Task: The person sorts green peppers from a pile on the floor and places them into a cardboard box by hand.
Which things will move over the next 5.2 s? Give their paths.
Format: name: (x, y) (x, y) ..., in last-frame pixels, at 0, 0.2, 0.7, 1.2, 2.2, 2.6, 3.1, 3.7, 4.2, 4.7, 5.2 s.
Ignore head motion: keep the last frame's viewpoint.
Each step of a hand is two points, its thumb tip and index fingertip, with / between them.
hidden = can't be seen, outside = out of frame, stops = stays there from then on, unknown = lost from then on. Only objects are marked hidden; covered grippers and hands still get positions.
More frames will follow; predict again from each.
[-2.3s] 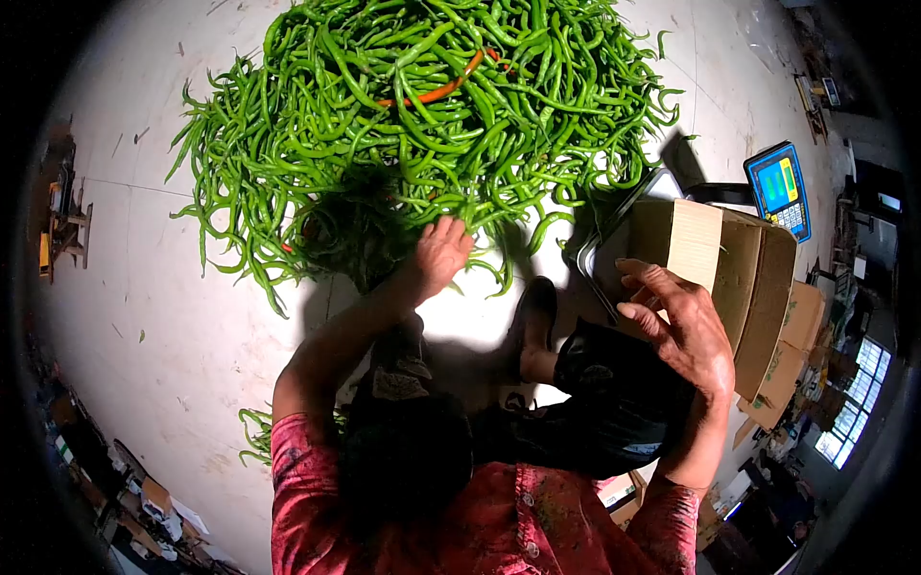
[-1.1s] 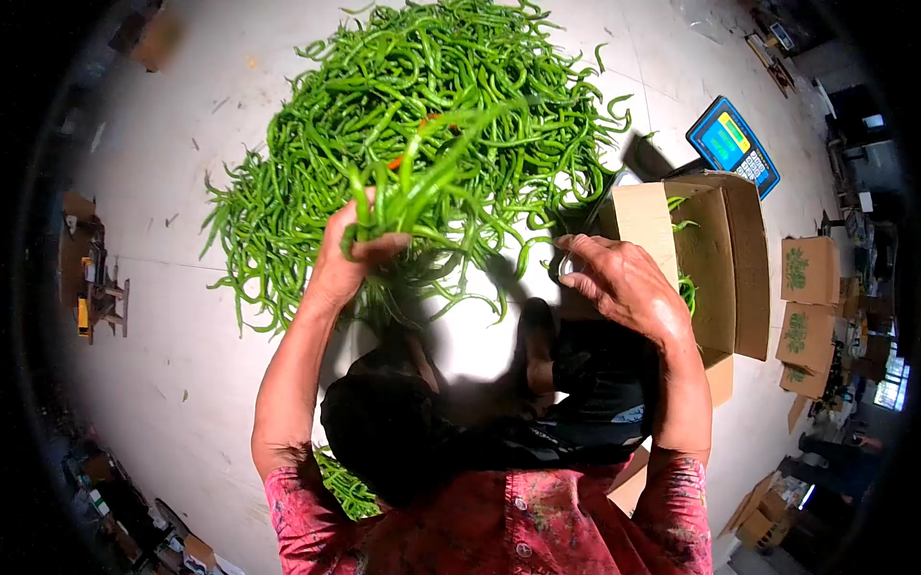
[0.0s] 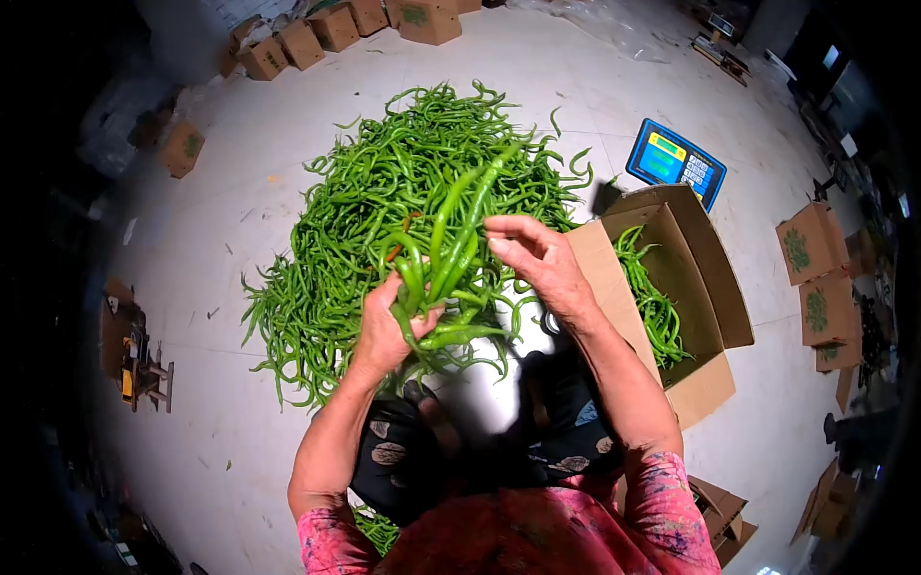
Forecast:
bunch of green peppers: (439, 266) (457, 270) (456, 262) (371, 264) (407, 259) (412, 272) (414, 282) (417, 273) (410, 270) (403, 278) (410, 272)
left hand: (438, 304)/(431, 272) (449, 302)/(446, 266) (422, 284)/(412, 249) (358, 272)/(356, 251) (391, 259)/(384, 247) (402, 260)/(411, 256) (385, 259)/(392, 251) (397, 263)/(408, 246) (397, 272)/(399, 241) (372, 268)/(368, 246) (320, 262)/(326, 251)
right hand: (495, 244)/(488, 226) (480, 249)/(486, 210) (519, 204)/(508, 198) (552, 195)/(527, 171) (440, 274)/(439, 264) (425, 304)/(426, 275) (472, 233)/(471, 237) (425, 301)/(431, 276) (412, 293)/(414, 269) (426, 293)/(421, 276) (450, 255)/(444, 235)

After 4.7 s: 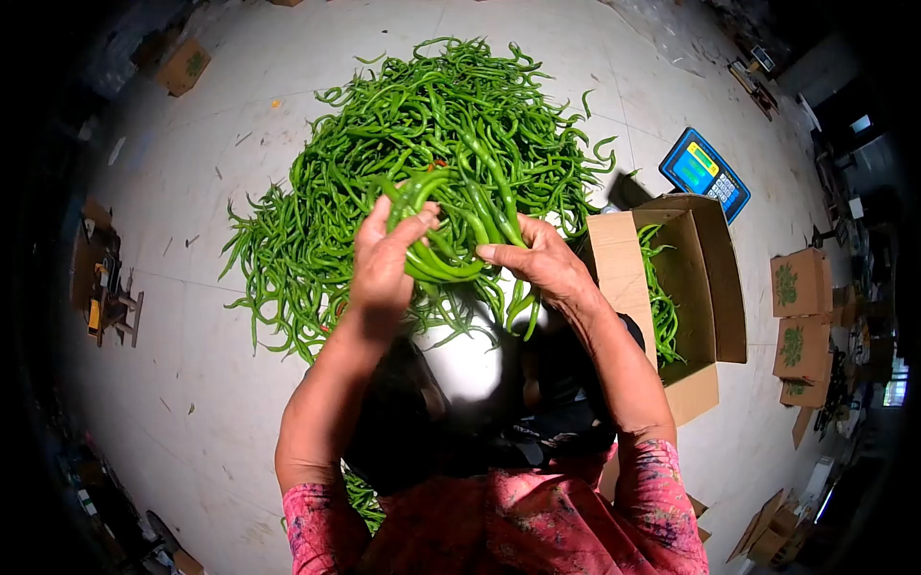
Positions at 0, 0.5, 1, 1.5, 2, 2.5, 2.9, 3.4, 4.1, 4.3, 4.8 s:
bunch of green peppers: (458, 230) (465, 225) (483, 222) (523, 217) (491, 209) (501, 222) (485, 213) (445, 204) (458, 228) (457, 237) (492, 257)
left hand: (425, 212)/(420, 186) (356, 195)/(363, 183) (369, 187)/(370, 190) (401, 182)/(412, 186) (486, 214)/(500, 202) (423, 196)/(449, 191) (504, 215)/(496, 205) (454, 202)/(456, 197) (456, 218)/(485, 181) (465, 230)/(492, 189) (481, 206)/(487, 188)
right hand: (483, 252)/(474, 231) (515, 215)/(506, 192) (513, 212)/(504, 197) (516, 208)/(512, 195) (470, 240)/(467, 214) (507, 216)/(492, 203) (483, 236)/(480, 209) (462, 261)/(460, 215) (508, 211)/(487, 215) (478, 259)/(450, 254) (464, 261)/(450, 253)

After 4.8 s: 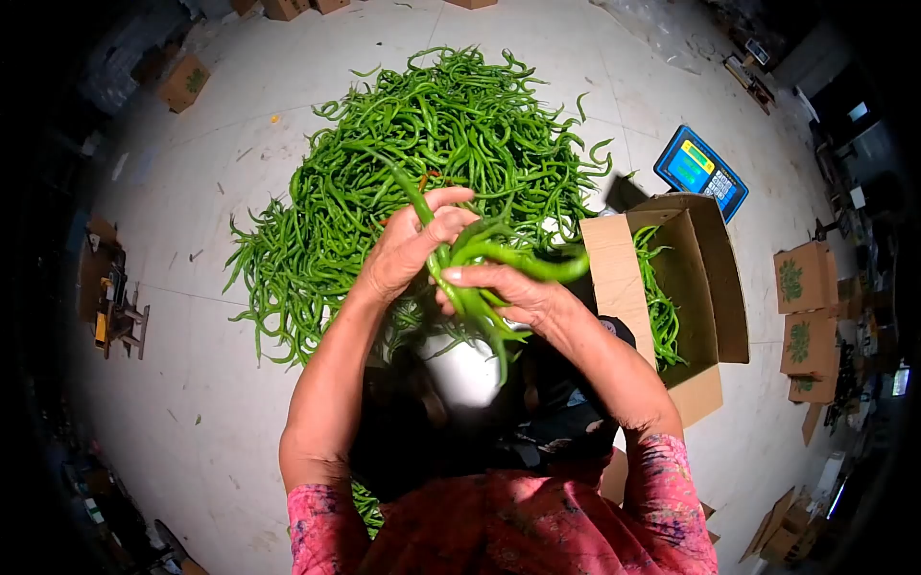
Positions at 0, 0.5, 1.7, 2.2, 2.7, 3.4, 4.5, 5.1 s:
bunch of green peppers: (475, 266) (491, 242) (490, 257) (476, 244) (474, 243) (462, 244) (468, 268) (496, 264)
left hand: (460, 216)/(470, 198) (425, 202)/(448, 199) (478, 255)/(480, 231) (462, 235)/(462, 224) (470, 255)/(476, 235) (451, 223)/(463, 215) (436, 214)/(452, 203) (420, 195)/(438, 194)
right hand: (447, 270)/(435, 263) (472, 233)/(458, 227) (464, 270)/(460, 248) (490, 233)/(469, 219) (474, 242)/(461, 226) (497, 224)/(479, 217) (456, 272)/(446, 244) (466, 284)/(460, 261)

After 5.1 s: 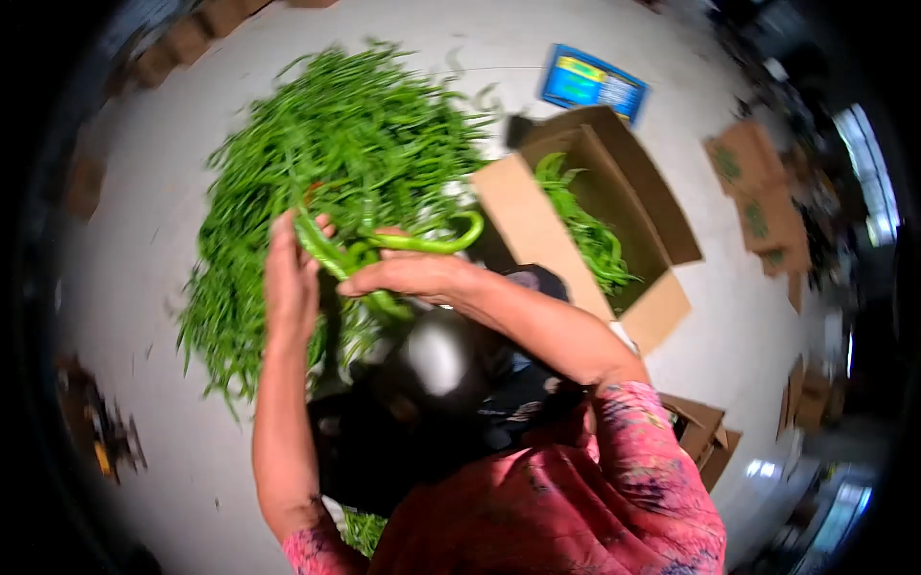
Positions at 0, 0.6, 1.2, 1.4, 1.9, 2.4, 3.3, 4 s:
bunch of green peppers: (371, 259) (601, 175) hidden hidden hidden hidden hidden hidden
left hand: (279, 221)/(304, 210) (372, 252)/(372, 243) (258, 266)/(265, 256) (258, 338)/(260, 335) (316, 375)/(313, 371) (304, 304)/(290, 303) (258, 368)/(241, 370) (270, 366)/(252, 370)
right hand: (347, 292)/(337, 270) (594, 185)/(602, 159) (483, 246)/(475, 220) (403, 318)/(383, 293) (420, 342)/(398, 325) (423, 331)/(387, 307) (402, 333)/(380, 312) (407, 329)/(380, 308)

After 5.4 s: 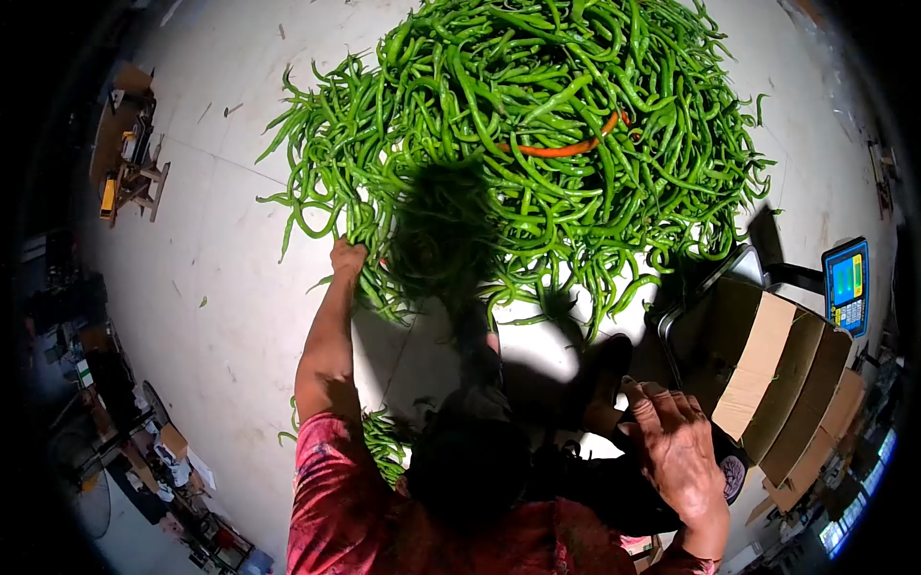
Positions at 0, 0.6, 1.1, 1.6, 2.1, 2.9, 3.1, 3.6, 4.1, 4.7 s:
bunch of green peppers: (355, 237) (368, 224) (373, 235) (351, 252) (625, 479) (780, 468) (780, 441) (759, 430) (786, 415) (753, 383)
left hand: (358, 246)/(349, 238) (395, 229)/(367, 222) (388, 245)/(383, 228) (346, 243)/(363, 180) (611, 558)/(769, 288) (763, 531)/(822, 366) (756, 500)/(799, 418) (761, 436)/(775, 370) (762, 471)/(787, 346) (740, 405)/(750, 337)

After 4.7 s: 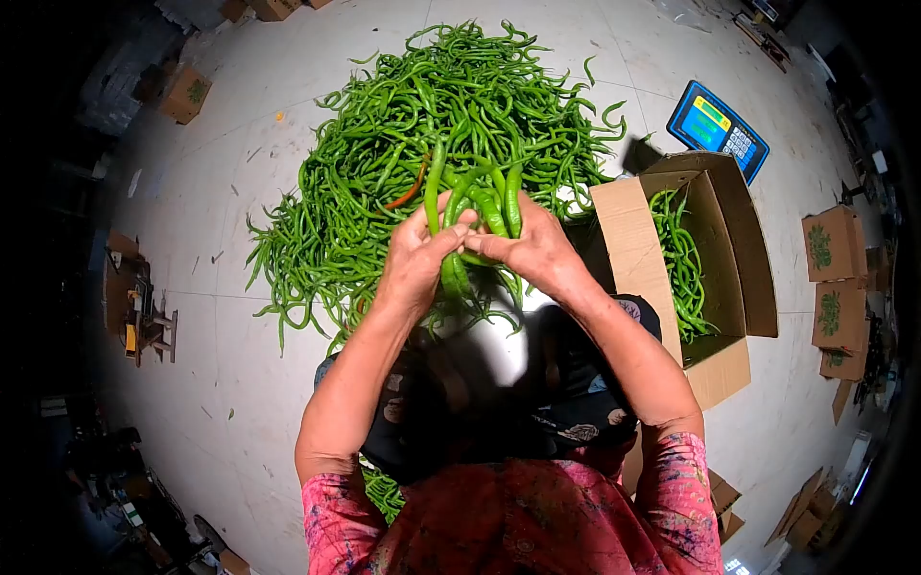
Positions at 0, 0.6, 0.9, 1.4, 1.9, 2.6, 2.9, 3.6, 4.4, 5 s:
bunch of green peppers: (472, 213) (449, 226) (450, 227) (460, 204) (474, 196) (448, 205) (443, 210) (440, 205) (405, 205) (437, 217)
left hand: (465, 227)/(461, 197) (409, 200)/(425, 185) (428, 199)/(440, 178) (460, 207)/(453, 187) (393, 185)/(405, 174) (451, 200)/(440, 168) (408, 193)/(414, 180) (457, 198)/(455, 197) (403, 189)/(416, 172) (447, 194)/(448, 174)
right hand: (475, 233)/(480, 206) (512, 189)/(515, 187) (444, 244)/(442, 212) (454, 247)/(460, 208) (469, 217)/(474, 205) (449, 243)/(446, 222) (485, 196)/(474, 199) (471, 232)/(469, 212) (487, 191)/(476, 195) (459, 225)/(447, 224)

